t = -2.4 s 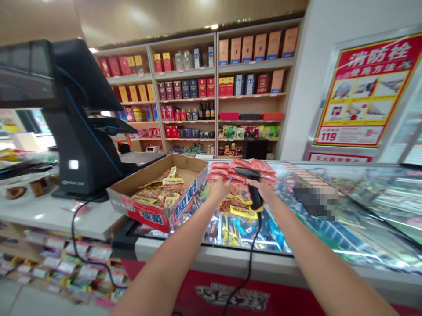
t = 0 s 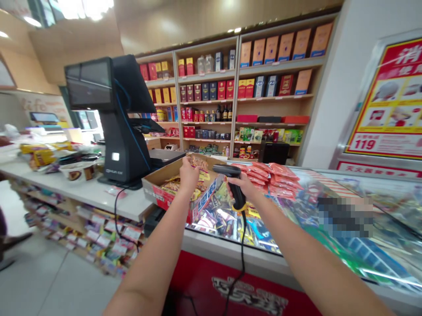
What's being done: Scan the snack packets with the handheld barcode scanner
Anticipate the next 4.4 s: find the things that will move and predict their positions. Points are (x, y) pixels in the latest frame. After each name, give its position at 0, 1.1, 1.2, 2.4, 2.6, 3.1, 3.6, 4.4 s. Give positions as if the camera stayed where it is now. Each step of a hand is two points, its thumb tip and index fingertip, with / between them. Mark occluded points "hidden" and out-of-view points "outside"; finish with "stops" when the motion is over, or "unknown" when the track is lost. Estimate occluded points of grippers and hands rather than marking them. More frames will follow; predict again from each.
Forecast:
black handheld barcode scanner: (233, 180) (268, 190) (269, 191) (268, 193) (268, 193) (257, 184) (221, 186) (269, 186)
yellow snack packet: hidden (238, 190) (238, 188) (241, 179) (239, 179) (232, 167) (191, 175) hidden
left hand: (199, 168)/(192, 159) (241, 199)/(234, 191) (239, 198)/(234, 189) (241, 183)/(239, 182) (241, 183)/(239, 182) (230, 172)/(227, 170) (186, 175)/(178, 165) (246, 210)/(243, 199)
right hand: (227, 180)/(227, 182) (262, 188)/(261, 191) (262, 189)/(261, 191) (261, 194)/(263, 199) (262, 194)/(262, 196) (250, 185)/(250, 187) (214, 185)/(216, 188) (262, 184)/(262, 188)

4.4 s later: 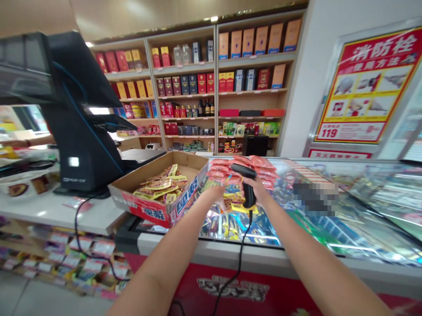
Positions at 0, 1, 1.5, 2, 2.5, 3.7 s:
black handheld barcode scanner: (248, 180) (246, 186) (246, 187) (243, 184) (206, 181) (258, 182)
yellow snack packet: (212, 186) (215, 170) (214, 170) (212, 168) (175, 176) hidden
left hand: (229, 205)/(226, 194) (219, 175)/(215, 169) (219, 175)/(214, 169) (213, 175)/(211, 169) (172, 171)/(159, 160) (250, 202)/(244, 194)
right hand: (241, 178)/(242, 182) (239, 187)/(240, 191) (240, 188)/(241, 192) (235, 184)/(236, 188) (198, 182)/(199, 184) (252, 182)/(252, 186)

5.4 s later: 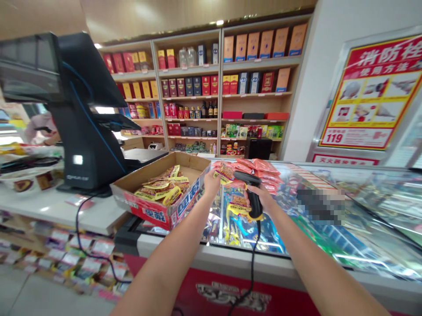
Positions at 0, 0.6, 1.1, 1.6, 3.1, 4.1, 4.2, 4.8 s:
black handheld barcode scanner: (252, 187) (198, 182) (243, 181) (257, 187) (253, 192) (228, 180) (224, 180) (244, 181)
yellow snack packet: (224, 172) (164, 181) hidden hidden hidden hidden hidden hidden
yellow snack packet: hidden hidden (230, 195) (240, 198) (220, 190) (186, 161) (181, 161) (169, 177)
left hand: (220, 176)/(222, 173) (157, 169)/(142, 157) (223, 185)/(226, 180) (237, 209)/(234, 195) (232, 187)/(226, 194) (184, 167)/(184, 162) (178, 167)/(178, 162) (224, 180)/(221, 179)
right hand: (246, 187)/(245, 189) (190, 182)/(191, 184) (237, 180)/(237, 183) (250, 185)/(251, 190) (249, 191)/(247, 194) (222, 180)/(222, 182) (218, 180)/(218, 182) (237, 180)/(237, 183)

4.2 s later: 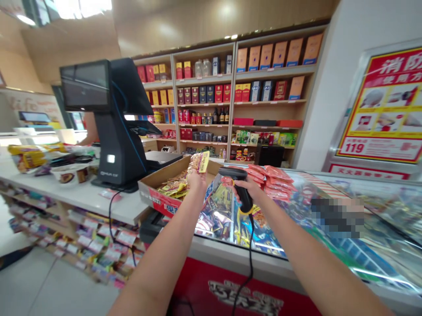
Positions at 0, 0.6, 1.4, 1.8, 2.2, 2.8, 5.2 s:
black handheld barcode scanner: (240, 183) (258, 185) (274, 194) (274, 194) (275, 194) (272, 196) (297, 179)
yellow snack packet: (198, 163) (188, 177) hidden hidden hidden hidden hidden
yellow snack packet: (254, 209) (254, 209) (250, 196) (244, 190) (238, 185) (243, 185) hidden
left hand: (196, 169)/(196, 164) (238, 183)/(236, 182) (244, 201)/(249, 194) (241, 201)/(243, 196) (241, 187)/(240, 188) (242, 187)/(241, 191) (247, 155)/(242, 158)
right hand: (235, 183)/(234, 185) (251, 184)/(252, 187) (268, 192)/(268, 194) (268, 192)/(268, 194) (270, 192)/(268, 195) (266, 194)/(264, 196) (295, 175)/(293, 178)

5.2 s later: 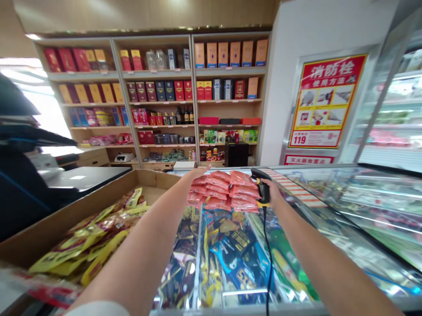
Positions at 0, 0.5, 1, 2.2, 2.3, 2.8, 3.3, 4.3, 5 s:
black handheld barcode scanner: (262, 183) (260, 192) (268, 211) (207, 286) (206, 287) (205, 282) (151, 228) (249, 211) (244, 219)
pile of red snack packets: (224, 190) (222, 203) (196, 281) stops
red snack packet: hidden hidden (224, 202) (167, 222) (167, 221) (169, 220) (118, 194) (90, 218) (90, 218)
red snack packet: hidden hidden hidden hidden hidden hidden hidden (213, 190) (197, 194)
right hand: (260, 180)/(258, 183) (257, 191)/(253, 194) (261, 209)/(259, 212) (191, 281)/(193, 294) (190, 280)/(192, 303) (187, 279)/(191, 293) (135, 229)/(137, 241) (239, 204)/(236, 209) (230, 220)/(230, 221)

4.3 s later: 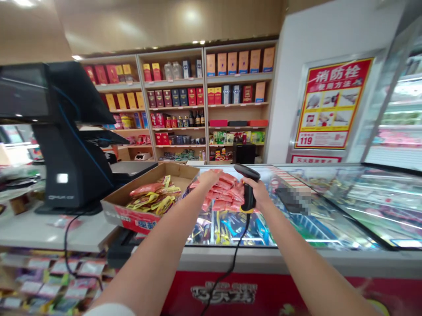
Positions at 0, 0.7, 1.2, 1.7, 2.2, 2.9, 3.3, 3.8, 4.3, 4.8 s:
black handheld barcode scanner: (249, 183) (246, 188) (241, 195) (218, 188) (182, 184) (247, 181) (248, 184) (243, 189) (241, 190) (215, 183)
red snack packet: (224, 177) (213, 179) (211, 184) (193, 174) (170, 186) (170, 186) (170, 186) (170, 186) (170, 186) hidden
red snack packet: hidden hidden hidden hidden hidden (222, 182) (220, 180) (211, 181) (211, 183) (187, 175)
left hand: (224, 171)/(215, 176) (198, 169)/(198, 171) (195, 175)/(196, 176) (176, 169)/(176, 170) (136, 171)/(132, 164) (223, 180)/(212, 178) (211, 173)/(213, 175) (201, 172)/(204, 173) (201, 172)/(203, 174) (176, 166)/(178, 168)
right hand: (243, 178)/(241, 182) (237, 187)/(237, 190) (232, 195)/(233, 203) (210, 187)/(211, 191) (174, 184)/(175, 187) (240, 179)/(240, 183) (240, 182)/(240, 187) (234, 188)/(235, 193) (233, 190)/(234, 194) (207, 182)/(208, 186)

